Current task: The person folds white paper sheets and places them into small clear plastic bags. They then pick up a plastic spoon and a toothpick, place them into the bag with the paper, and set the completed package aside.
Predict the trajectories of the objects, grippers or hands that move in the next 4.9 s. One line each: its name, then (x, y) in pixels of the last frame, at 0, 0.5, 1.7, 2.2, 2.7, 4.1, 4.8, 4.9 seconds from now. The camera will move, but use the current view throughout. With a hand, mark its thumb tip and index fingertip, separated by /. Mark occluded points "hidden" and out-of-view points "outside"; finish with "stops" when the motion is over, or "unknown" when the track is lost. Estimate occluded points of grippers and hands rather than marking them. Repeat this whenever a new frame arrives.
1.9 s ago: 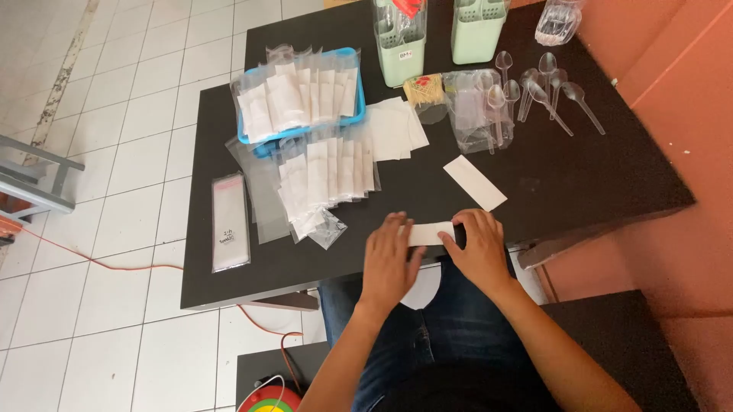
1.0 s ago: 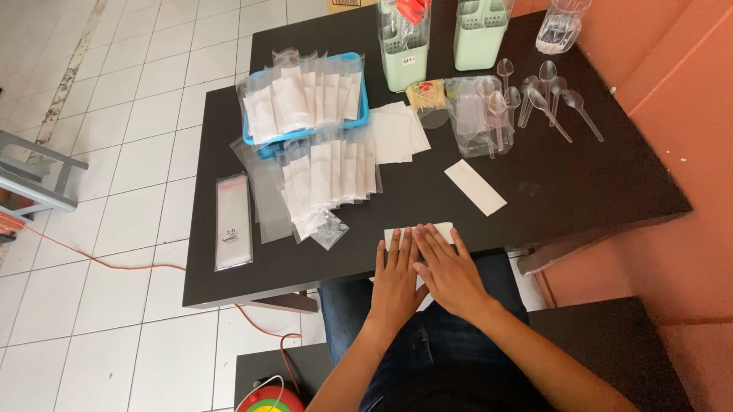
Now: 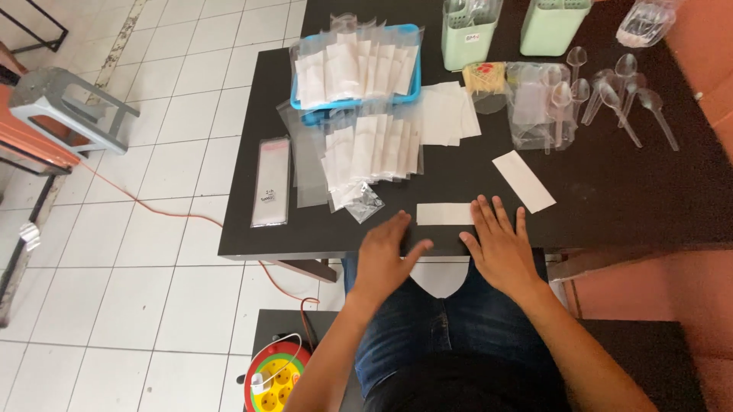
folded white paper: (451, 214) (450, 217) (450, 216) (471, 176) (453, 176) (441, 195) (467, 174) (464, 176)
small clear plastic bag: hidden (306, 163) (413, 214) (422, 212) (426, 219) (417, 242) (432, 225) (431, 227)
left hand: (433, 245)/(410, 216) (311, 155)/(298, 152) (399, 201)/(401, 196) (408, 197)/(405, 176) (411, 203)/(413, 178) (434, 205)/(433, 204) (434, 216)/(423, 181) (435, 218)/(424, 182)
right hand: (462, 235)/(473, 204) (462, 224)/(461, 197) (450, 221)/(455, 212) (462, 177)/(467, 175) (448, 193)/(464, 168) (438, 197)/(441, 193) (459, 185)/(474, 173) (455, 187)/(469, 175)

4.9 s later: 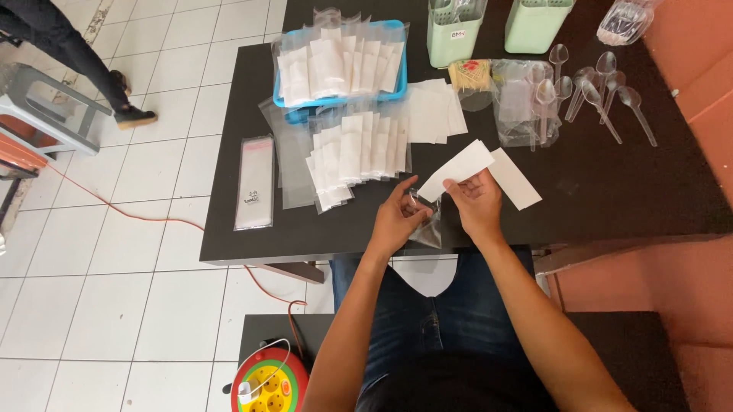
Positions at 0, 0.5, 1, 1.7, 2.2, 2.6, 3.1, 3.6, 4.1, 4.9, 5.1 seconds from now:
folded white paper: (456, 171) (450, 176) (462, 170) (459, 180) (453, 183) (444, 183) (442, 186) (441, 190) (444, 193) (428, 198) (424, 201)
small clear plastic bag: (424, 223) (422, 225) (427, 219) (421, 222) (409, 241) (413, 233) (411, 240) (420, 226) stops
left hand: (428, 214)/(415, 177) (428, 212)/(417, 177) (425, 205)/(417, 178) (421, 200)/(426, 196) (422, 200)/(423, 198) (416, 196)/(420, 197) (414, 195)/(421, 198) (418, 195)/(423, 195) (420, 202)/(422, 178) (413, 197)/(416, 183) (414, 195)/(416, 182)
right hand: (447, 182)/(461, 170) (428, 195)/(433, 183) (440, 191)/(454, 170) (437, 202)/(451, 169) (438, 190)/(447, 171) (435, 192)/(436, 187) (432, 192)/(434, 189) (432, 200)/(440, 186) (434, 203)/(440, 176) (443, 185)/(444, 180) (434, 193)/(436, 190)

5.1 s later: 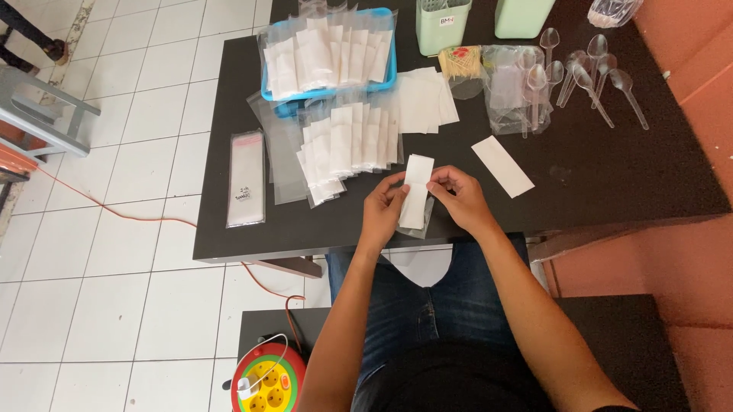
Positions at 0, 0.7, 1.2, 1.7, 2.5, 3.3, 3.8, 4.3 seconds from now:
folded white paper: (417, 192) (416, 200) (420, 201) (404, 205) stops
small clear plastic bag: (413, 215) (410, 216) (417, 208) (402, 211) (399, 214) stops
clear plastic spoon: (593, 97) (593, 97) (593, 97) (593, 97) (588, 97) (600, 99) (606, 103) (448, 150)
left hand: (407, 187)/(409, 174) (408, 193)/(407, 171) (406, 188)/(408, 171) (411, 205)/(421, 202) (411, 200)/(424, 196) (385, 179)/(424, 189) (381, 171)/(421, 206) (381, 172)/(422, 210)
right hand: (427, 184)/(429, 181) (423, 189)/(427, 181) (431, 182)/(438, 166) (414, 179)/(420, 154) (601, 122)/(606, 123) (592, 115)/(603, 121) (622, 116)/(621, 115) (495, 116)/(484, 120)

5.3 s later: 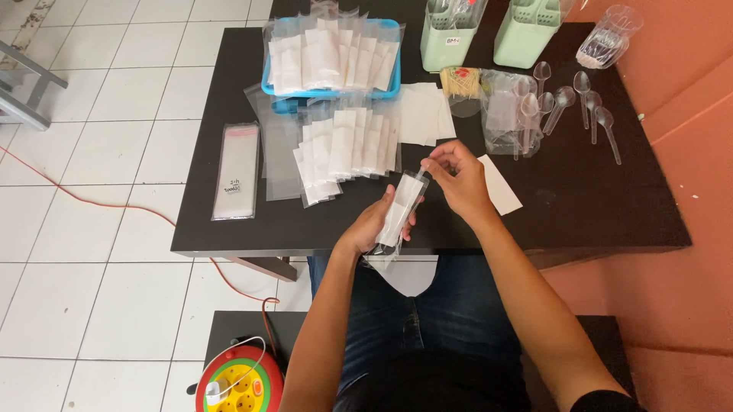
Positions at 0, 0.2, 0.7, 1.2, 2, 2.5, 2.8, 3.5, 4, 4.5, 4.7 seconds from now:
folded white paper: (400, 211) (399, 211) (392, 234) (390, 237) (389, 239) stops
clear plastic spoon: (402, 206) (399, 211) (396, 228) (395, 232) (396, 229) (392, 229) (390, 230) stops
wooden toothpick: hidden hidden hidden hidden hidden (446, 145) (454, 159) (439, 169) (421, 173) (399, 192) (397, 195)
left hand: (391, 177)/(418, 222) (390, 177)/(418, 221) (401, 188)/(414, 217) (406, 194)/(420, 198) (405, 197)/(419, 197) (403, 196)/(416, 197) (402, 195)/(416, 195) (399, 193)/(415, 196) (390, 187)/(415, 196) (390, 186)/(415, 195) (388, 191)/(409, 196)
right hand: (424, 160)/(434, 157) (420, 165)/(420, 165) (411, 181)/(408, 187) (451, 143)/(446, 143) (442, 103)/(460, 101) (447, 145)/(457, 149) (451, 164)/(455, 157) (442, 163)/(443, 164) (432, 162)/(429, 161) (402, 183)/(400, 183) (398, 187)/(396, 189)

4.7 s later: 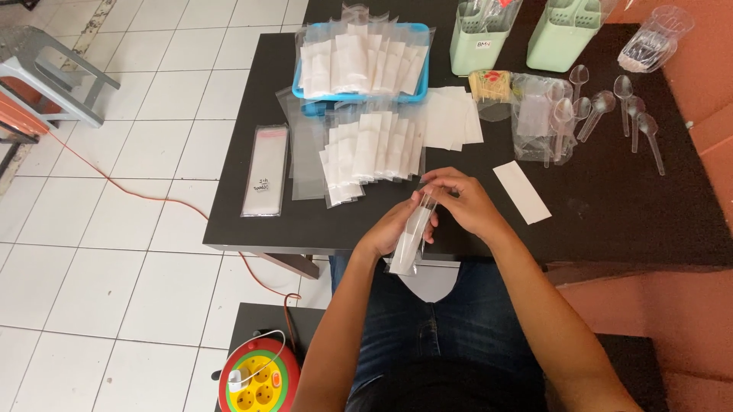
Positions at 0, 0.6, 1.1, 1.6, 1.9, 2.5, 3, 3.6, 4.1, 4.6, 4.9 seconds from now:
folded white paper: (410, 240) (413, 241) (452, 215) (413, 197) (358, 148) (353, 154) (340, 159) stops
small clear plastic bag: (415, 229) (418, 226) (466, 203) (425, 183) (366, 139) (363, 144) (352, 148) stops
left hand: (416, 195)/(436, 201) (419, 195)/(443, 200) (447, 203)/(448, 194) (399, 188)/(399, 190) (346, 139)/(339, 131) (396, 155)/(375, 133) (321, 174)/(305, 153) (313, 197)/(296, 192) (311, 195)/(301, 196) (316, 195)/(294, 192) (321, 195)/(309, 198)
right hand: (426, 191)/(424, 193) (461, 190)/(456, 178) (462, 210)/(459, 210) stops

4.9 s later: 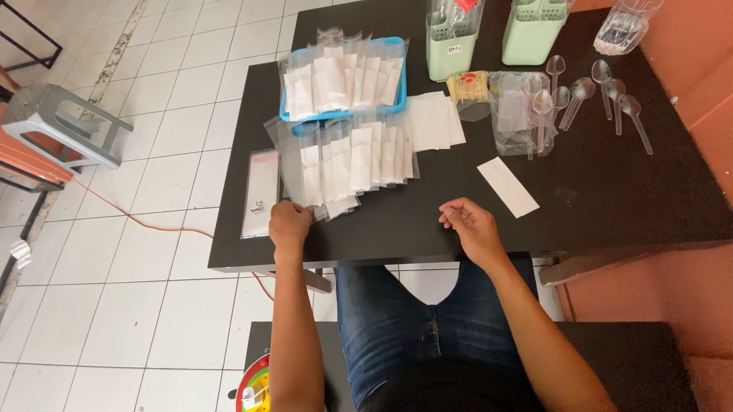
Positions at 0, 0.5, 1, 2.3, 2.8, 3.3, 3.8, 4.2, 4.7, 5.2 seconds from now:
small clear plastic bag: (292, 177) (290, 177) (280, 175) (439, 211) (441, 212) (439, 213) (433, 217) (428, 222) (420, 221) (419, 217)
spare clear plastic bags: (289, 166) (289, 164) (278, 173) (285, 181) (265, 144) (289, 169) stops
left hand: (313, 211)/(302, 215) (302, 214)/(298, 212) (273, 175)/(274, 175) (272, 194)/(264, 189) (261, 153)/(250, 129) (287, 205)/(278, 193) (413, 207)/(401, 189) (428, 210)/(428, 214) (419, 206)/(420, 209) (417, 207)/(421, 211)
right hand: (447, 211)/(441, 209) (448, 210)/(442, 209) (447, 210)/(440, 209) (448, 208)/(445, 208) (447, 210)/(447, 211) (452, 206)/(445, 211) (443, 211)/(437, 216) (439, 213)/(434, 215) (445, 211)/(441, 206) (492, 207)/(512, 191)

